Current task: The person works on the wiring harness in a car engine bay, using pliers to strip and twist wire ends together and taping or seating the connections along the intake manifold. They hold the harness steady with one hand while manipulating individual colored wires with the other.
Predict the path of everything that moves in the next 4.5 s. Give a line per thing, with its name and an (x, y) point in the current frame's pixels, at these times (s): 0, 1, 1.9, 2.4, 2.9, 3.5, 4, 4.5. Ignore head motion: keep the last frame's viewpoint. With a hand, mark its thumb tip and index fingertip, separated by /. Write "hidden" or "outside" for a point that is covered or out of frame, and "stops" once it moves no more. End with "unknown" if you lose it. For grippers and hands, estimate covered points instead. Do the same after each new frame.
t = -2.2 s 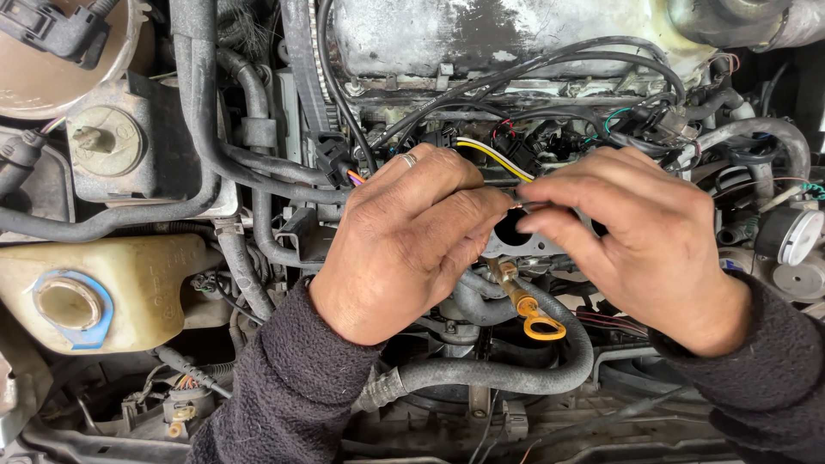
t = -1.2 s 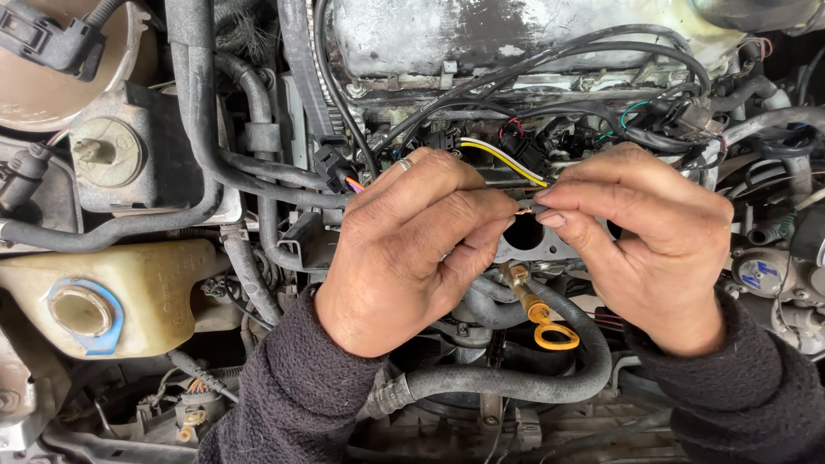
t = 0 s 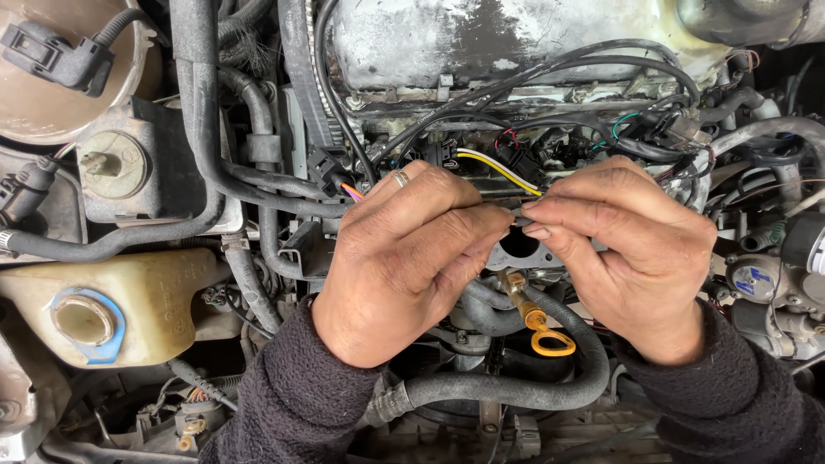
thin purple harness wire: (513, 217) (481, 218) (464, 187) (470, 191) (509, 185) (497, 187) (485, 190) (480, 191)
black heat-shrink sleeve: (522, 218) (499, 217) hidden hidden hidden hidden hidden hidden
left hand: (499, 245)/(506, 215) (480, 229)/(481, 215) (458, 229)/(461, 180) (456, 220)/(454, 188) (449, 205)/(449, 180) (447, 204)/(451, 179) (465, 202)/(467, 179) (450, 204)/(448, 175)
right hand: (526, 224)/(538, 202) (506, 218)/(516, 198) (500, 209)/(511, 183) (495, 217)/(511, 177) (614, 191)/(617, 172) (608, 191)/(618, 184) (569, 193)/(582, 184) (553, 204)/(556, 178)

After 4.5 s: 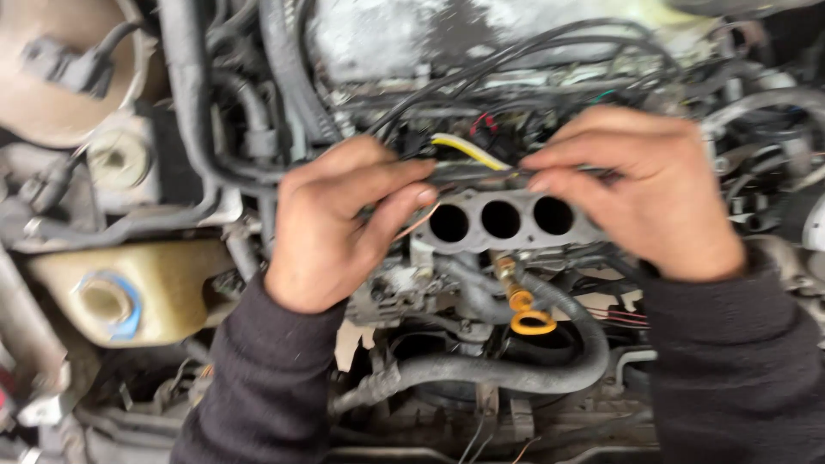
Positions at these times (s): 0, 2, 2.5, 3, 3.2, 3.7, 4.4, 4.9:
thin purple harness wire: (474, 179) (478, 137) (478, 137) (478, 137) (478, 137) (536, 118) (557, 101) (551, 99)
red lighter: hidden hidden hidden hidden (444, 279) (547, 166) (566, 134) (570, 126)
right hand: (532, 186)/(532, 159) (643, 312)/(656, 281) unknown

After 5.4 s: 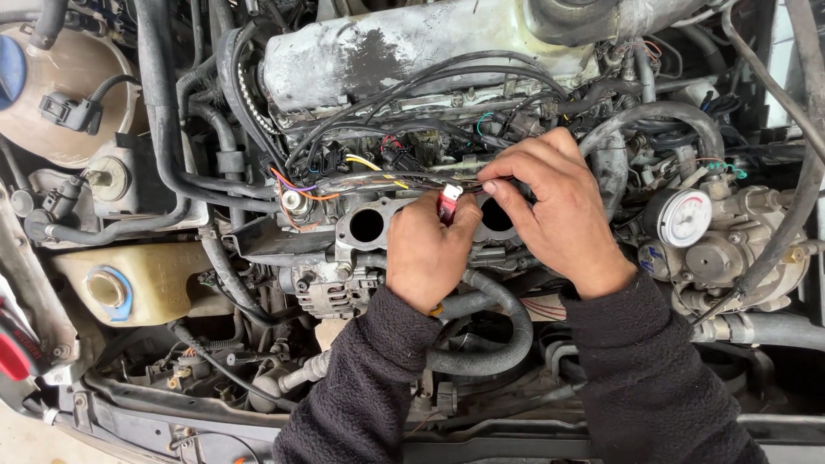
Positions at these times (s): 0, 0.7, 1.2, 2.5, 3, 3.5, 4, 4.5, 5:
red lighter: (447, 202) (443, 202) (453, 206) (452, 205) (447, 204) (410, 200) (407, 198) (429, 201) (429, 200)
left hand: (469, 199)/(455, 214) (469, 199)/(454, 216) (475, 203)/(460, 216) (473, 203)/(456, 215) (472, 203)/(456, 217) (434, 197)/(425, 216) (432, 194)/(424, 211) (453, 198)/(441, 212) (453, 197)/(438, 216)

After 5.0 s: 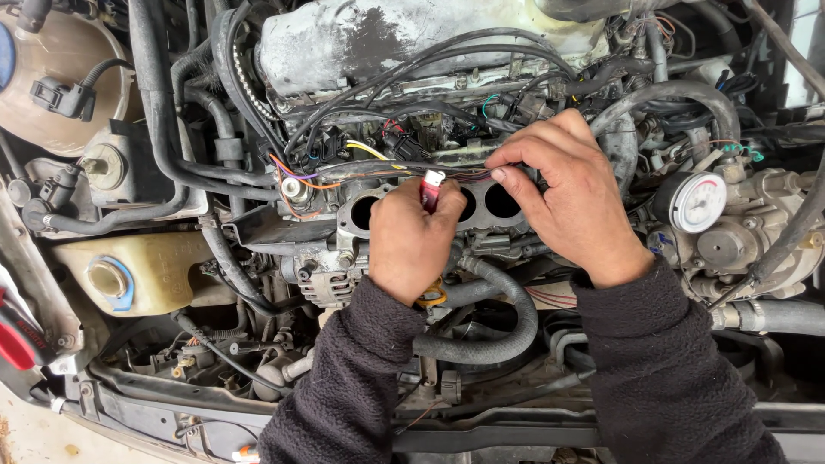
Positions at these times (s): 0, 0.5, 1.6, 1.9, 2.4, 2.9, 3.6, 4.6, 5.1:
red lighter: (431, 188) (409, 187) (387, 186) (403, 187) (411, 207) (440, 192) (448, 191) (412, 187) (418, 188)
left hand: (456, 184)/(441, 204) (431, 183)/(421, 197) (410, 181)/(403, 200) (426, 180)/(418, 200) (435, 201)/(418, 224) (459, 190)/(437, 208) (471, 189)/(448, 206) (436, 185)/(416, 204) (444, 186)/(424, 207)

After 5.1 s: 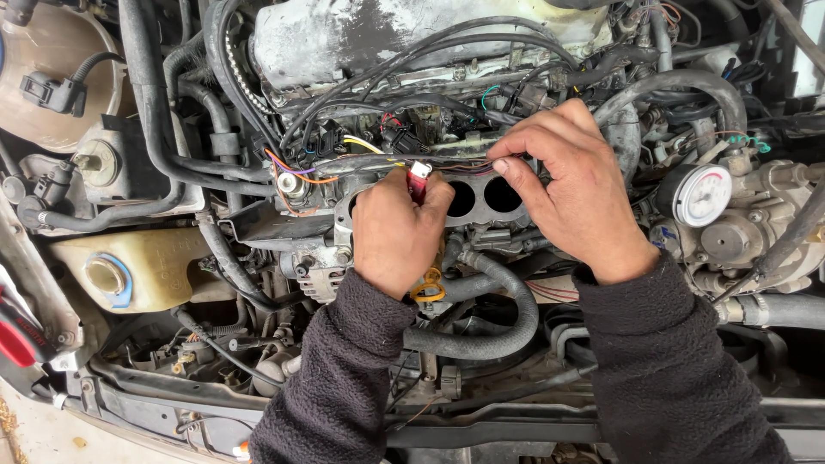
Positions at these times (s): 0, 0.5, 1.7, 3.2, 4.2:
red lighter: (418, 179) (447, 183) (398, 182) (331, 188) (329, 187)
left hand: (443, 177)/(424, 200) (473, 182)/(450, 197) (422, 178)/(406, 201) (354, 183)/(360, 205) (352, 187)/(355, 214)

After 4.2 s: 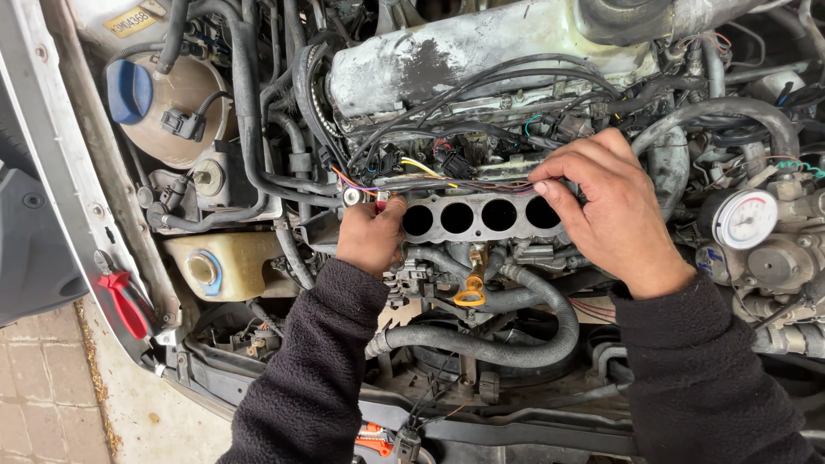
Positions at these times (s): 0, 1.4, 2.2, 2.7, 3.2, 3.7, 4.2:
red lighter: (382, 201) (392, 202) (401, 203) (394, 202) (398, 203) (409, 201) (421, 203)
left hand: (401, 202)/(402, 225) (412, 201)/(410, 228) (420, 203)/(417, 227) (414, 201)/(412, 226) (417, 201)/(414, 226) (428, 201)/(422, 226) (441, 203)/(433, 227)

